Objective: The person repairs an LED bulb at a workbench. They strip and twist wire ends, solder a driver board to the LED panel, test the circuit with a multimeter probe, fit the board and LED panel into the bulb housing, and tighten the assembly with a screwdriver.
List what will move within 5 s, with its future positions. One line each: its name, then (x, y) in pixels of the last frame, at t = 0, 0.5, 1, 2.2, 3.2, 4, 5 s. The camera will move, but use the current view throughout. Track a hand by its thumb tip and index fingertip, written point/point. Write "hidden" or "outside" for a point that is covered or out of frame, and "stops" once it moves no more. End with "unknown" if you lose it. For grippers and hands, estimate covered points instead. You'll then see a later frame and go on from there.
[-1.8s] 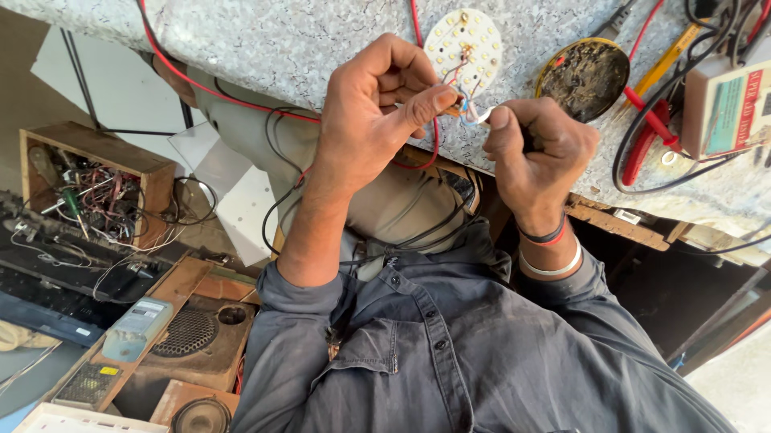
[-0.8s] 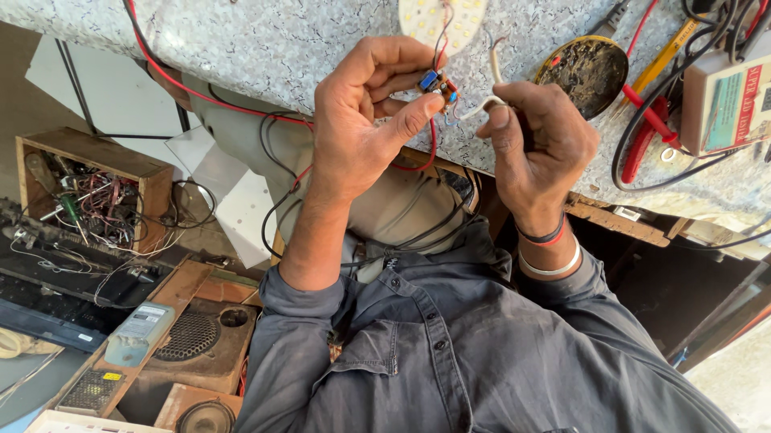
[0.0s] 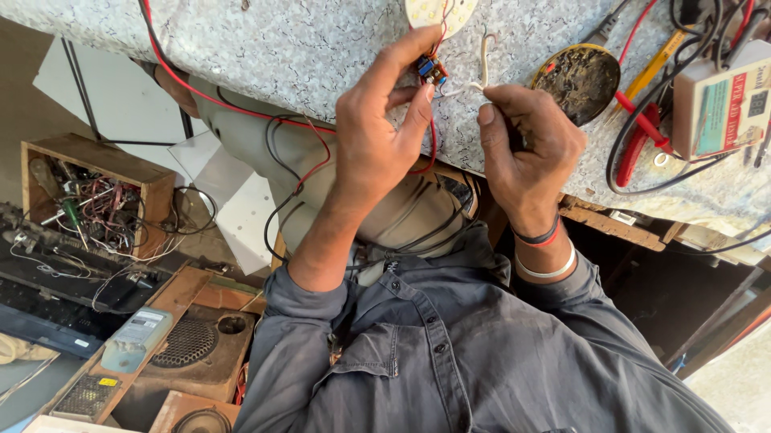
small driver circuit board with white wires: (431, 70) (425, 80) (427, 81) (431, 88) stops
multimeter: hidden hidden outside outside (197, 28) (216, 85) (216, 85)
right hand: (488, 103)/(496, 95) (403, 179)/(412, 155) (391, 156)/(405, 144) (424, 147)/(430, 123) (434, 178)/(443, 169) (449, 238)/(460, 227) (324, 328)/(316, 323)

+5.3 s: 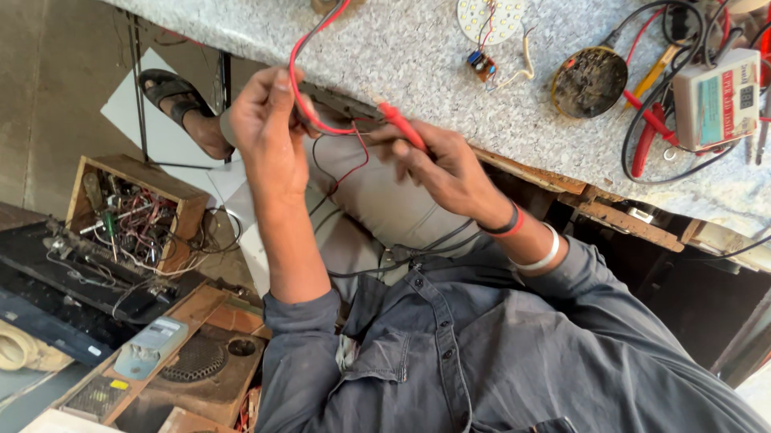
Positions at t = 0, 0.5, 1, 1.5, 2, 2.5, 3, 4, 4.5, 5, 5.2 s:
red multimeter probe: (404, 127) (357, 143) (377, 82) (388, 132) (477, 100) (461, 155) (511, 168) (490, 133) (627, 21) (597, 11) (593, 1)
black multimeter probe: hidden hidden hidden hidden hidden hidden hidden (453, 150) (420, 126) (426, 121) (435, 117)
left hand: (282, 77)/(296, 78) (280, 79)/(298, 79) (349, 137)/(370, 124) (252, 101)/(295, 124) (229, 133)/(283, 97) (432, 172)/(401, 164) (266, 141)/(271, 147) (417, 166)/(421, 135) (438, 128)/(429, 115) (450, 110)/(453, 88) (464, 103)/(460, 89)
right hand: (399, 148)/(379, 137) (369, 163)/(360, 136) (380, 109)/(377, 120) (387, 158)/(388, 133) (465, 122)/(458, 136) (450, 181)/(460, 187) (488, 184)/(497, 182) (486, 157)/(489, 145) (628, 42)/(600, 54) (570, 28)/(590, 16) (571, 16)/outside

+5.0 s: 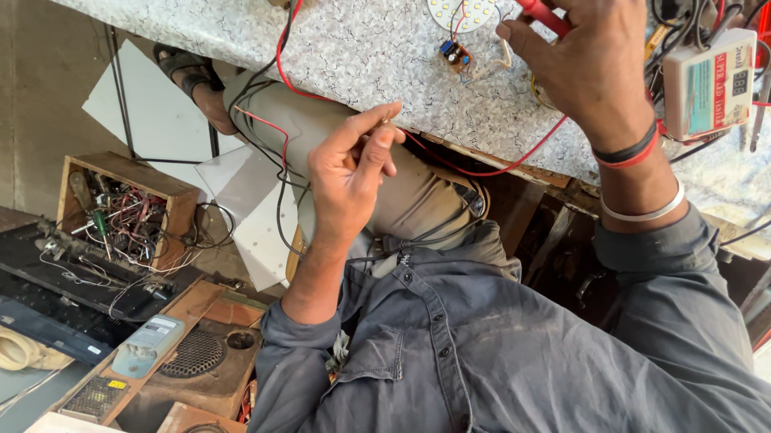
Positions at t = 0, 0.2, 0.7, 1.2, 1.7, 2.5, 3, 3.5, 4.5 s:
small driver circuit board with white wires: (454, 55) (454, 55) (438, 41) (420, 24) (418, 25) (425, 40) (428, 40) (426, 35) (423, 1)
red multimeter probe: (545, 16) (538, 5) (547, 33) outside (525, 25) (532, 46) (544, 50) (539, 53) (534, 52)
black multimeter probe: (365, 142) (375, 137) (463, 79) (415, 52) (416, 56) (423, 72) (426, 76) (423, 76) (331, 152)
left hand: (389, 130)/(392, 105) (404, 122)/(401, 105) (494, 60)/(468, 26) (451, 34)/(449, 20) (450, 36)/(447, 18) (454, 54)/(422, 6) (474, 66)/(433, 10) (468, 66)/(430, 10) (335, 153)/(344, 81)
right hand: (517, 35)/(537, 21) (517, 21)/(529, 2) (503, 45)/(516, 33) outside (504, 17)/(504, 11) (488, 40)/(488, 25) (495, 61)/(496, 28) (489, 57)/(495, 39) (492, 42)/(498, 36)

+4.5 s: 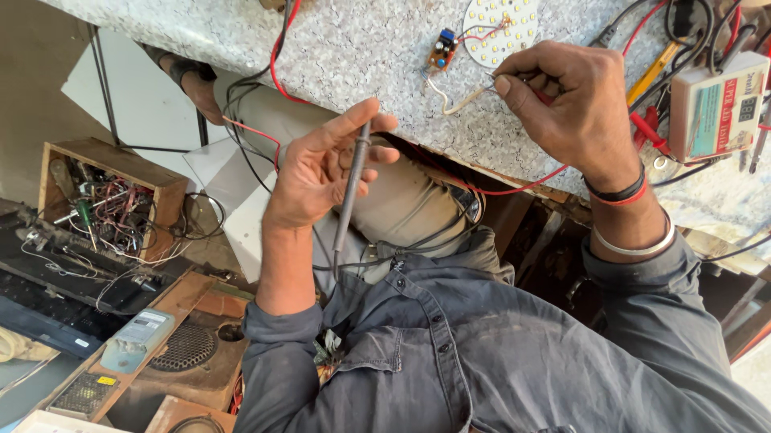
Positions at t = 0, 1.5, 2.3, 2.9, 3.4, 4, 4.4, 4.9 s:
black multimeter probe: (353, 180) (391, 121) stops
left hand: (358, 183)/(366, 114) (411, 94)/(415, 66) (414, 94)/(416, 67) (410, 92)/(414, 69) (418, 99)/(418, 71) (419, 104)/(419, 74) (417, 100)/(421, 74) (419, 95)/(416, 75)

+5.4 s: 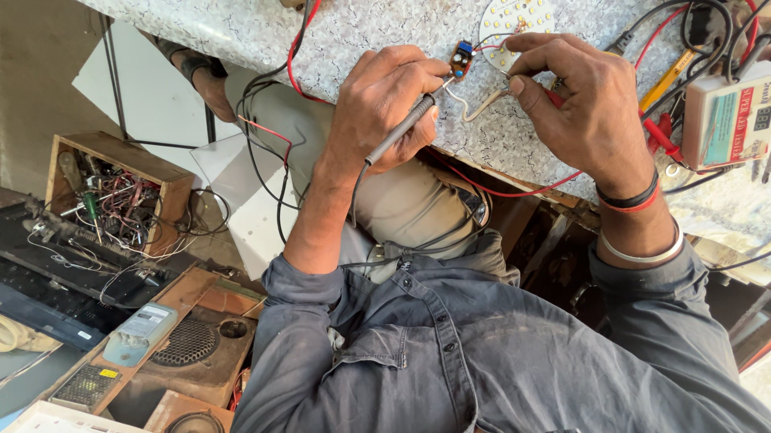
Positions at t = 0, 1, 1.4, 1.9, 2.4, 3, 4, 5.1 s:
black multimeter probe: (401, 126) (412, 131) (429, 146) (428, 142) (413, 137) (413, 138) (408, 132) (402, 129)
left hand: (438, 107)/(428, 88) (434, 106)/(437, 86) (443, 114)/(447, 84) (441, 113)/(446, 85) (442, 107)/(438, 86) (442, 105)/(440, 85) (438, 101)/(437, 72) (437, 99)/(430, 80)

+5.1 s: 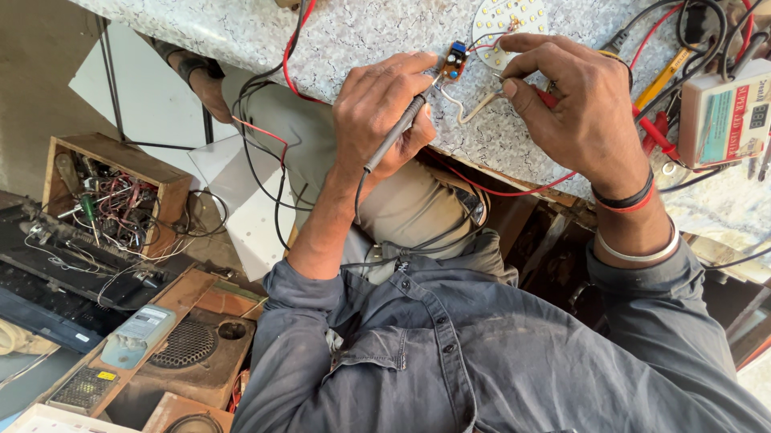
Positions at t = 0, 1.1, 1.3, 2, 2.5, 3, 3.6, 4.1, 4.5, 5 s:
red multimeter probe: (546, 97) (544, 110) (544, 111) (545, 111) (545, 111) (548, 110) (549, 110) (551, 110) (551, 110) (545, 116)
black multimeter probe: (396, 131) (403, 143) (404, 143) (398, 143) (397, 146) (401, 145) (416, 146) (419, 152) (415, 146) (412, 151)
left hand: (432, 101)/(424, 83) (435, 114)/(428, 98) (432, 116)/(428, 98) (436, 113)/(428, 94) (432, 117)/(429, 98) (437, 116)/(433, 95) (443, 114)/(439, 94) (451, 104)/(439, 97) (451, 100)/(441, 97) (444, 104)/(437, 100)
right hand: (512, 86)/(516, 78) (514, 98)/(518, 91) (513, 100)/(517, 92) (513, 101)/(516, 93) (513, 98)/(517, 91) (516, 100)/(520, 92) (517, 98)/(519, 91) (520, 97)/(521, 89) (520, 96)/(522, 91) (511, 102)/(518, 95)

